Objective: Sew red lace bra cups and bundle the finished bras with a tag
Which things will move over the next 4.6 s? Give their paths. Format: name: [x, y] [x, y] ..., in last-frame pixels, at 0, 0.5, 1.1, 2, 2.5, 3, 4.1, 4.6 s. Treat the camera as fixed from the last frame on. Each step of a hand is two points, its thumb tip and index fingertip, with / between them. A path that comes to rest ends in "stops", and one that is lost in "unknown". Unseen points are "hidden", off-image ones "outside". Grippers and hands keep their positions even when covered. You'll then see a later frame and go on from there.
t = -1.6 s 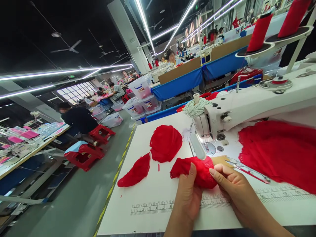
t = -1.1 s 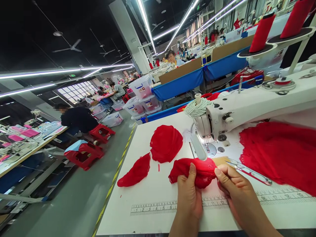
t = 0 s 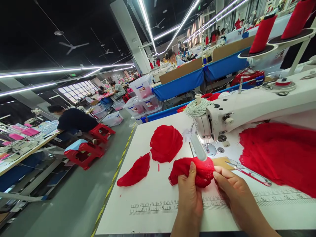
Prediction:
red lace bra cup: [193, 171] [193, 171] [193, 171] [209, 175] [215, 177] [217, 175] [223, 179] [226, 180]
right hand: [211, 170]/[206, 173] [209, 170]/[209, 177] [209, 170]/[209, 178] [228, 170]/[230, 178] [235, 170]/[241, 182] [242, 172]/[247, 182] unknown

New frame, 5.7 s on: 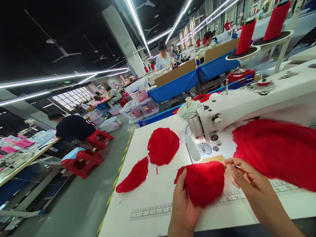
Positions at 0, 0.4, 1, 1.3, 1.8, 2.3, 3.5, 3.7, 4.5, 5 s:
red lace bra cup: [203, 182] [199, 176] [207, 172] [206, 174] [201, 192] [184, 212] [188, 193] [198, 181] [202, 184] [201, 185]
left hand: [190, 169]/[194, 169] [182, 166]/[189, 164] [197, 165]/[197, 162] [195, 165]/[191, 163] unknown
right hand: [224, 168]/[221, 165] [214, 171]/[208, 171] [223, 165]/[219, 158] [224, 164]/[225, 162] [220, 174]/[218, 175] [204, 208]/[198, 178] [201, 172]/[199, 175] [205, 165]/[204, 169] [206, 165]/[205, 169] [205, 166]/[206, 172]

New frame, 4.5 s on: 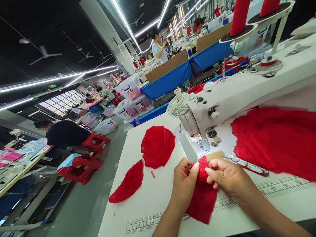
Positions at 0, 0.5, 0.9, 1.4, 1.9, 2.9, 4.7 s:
red lace bra cup: [202, 191] [200, 191] [201, 191] [201, 191] [200, 193] [197, 196] [141, 215]
red lace bra cup: [129, 183] [129, 183] [129, 183] [129, 183] [129, 183] [129, 183] [139, 180]

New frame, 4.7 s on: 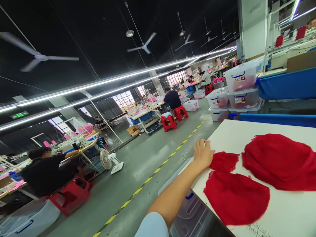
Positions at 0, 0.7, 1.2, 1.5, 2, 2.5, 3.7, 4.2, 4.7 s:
red lace bra cup: [223, 162] [216, 153] outside outside hidden outside outside outside outside
left hand: [214, 153]/[211, 144] [217, 144]/[212, 148] outside/[303, 220] outside outside unknown

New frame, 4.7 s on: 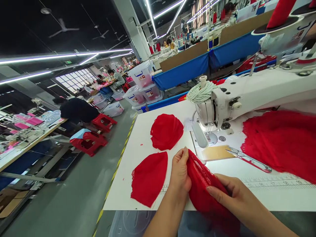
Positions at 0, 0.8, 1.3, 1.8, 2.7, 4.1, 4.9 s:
red lace bra cup: [207, 190] [211, 183] [208, 176] [206, 175] [211, 170] [200, 157] [200, 158]
left hand: [192, 147]/[188, 154] [199, 154]/[198, 158] [194, 146]/[193, 152] unknown
right hand: [204, 185]/[211, 198] [216, 171]/[212, 186] [210, 176]/[204, 180] [211, 183]/[203, 181] [209, 169]/[203, 165] [213, 164]/[213, 173] [214, 159]/[222, 172]

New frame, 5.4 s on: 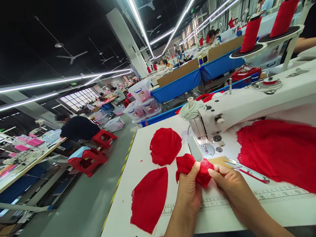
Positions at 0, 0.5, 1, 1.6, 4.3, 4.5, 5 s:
red lace bra cup: [149, 198] [149, 198] [149, 198] [149, 198] outside outside [145, 219]
red lace bra cup: [196, 170] [192, 170] [191, 168] [189, 171] [155, 235] [159, 232] [152, 207]
left hand: [200, 161]/[194, 161] [197, 160]/[191, 161] [194, 157]/[189, 160] [193, 159]/[189, 160] [139, 228]/outside outside [154, 176]/[159, 177]
right hand: [207, 169]/[211, 181] [210, 164]/[219, 187] [206, 170]/[210, 184] [209, 169]/[205, 174] [161, 226]/[154, 235] [166, 215]/[162, 228] unknown

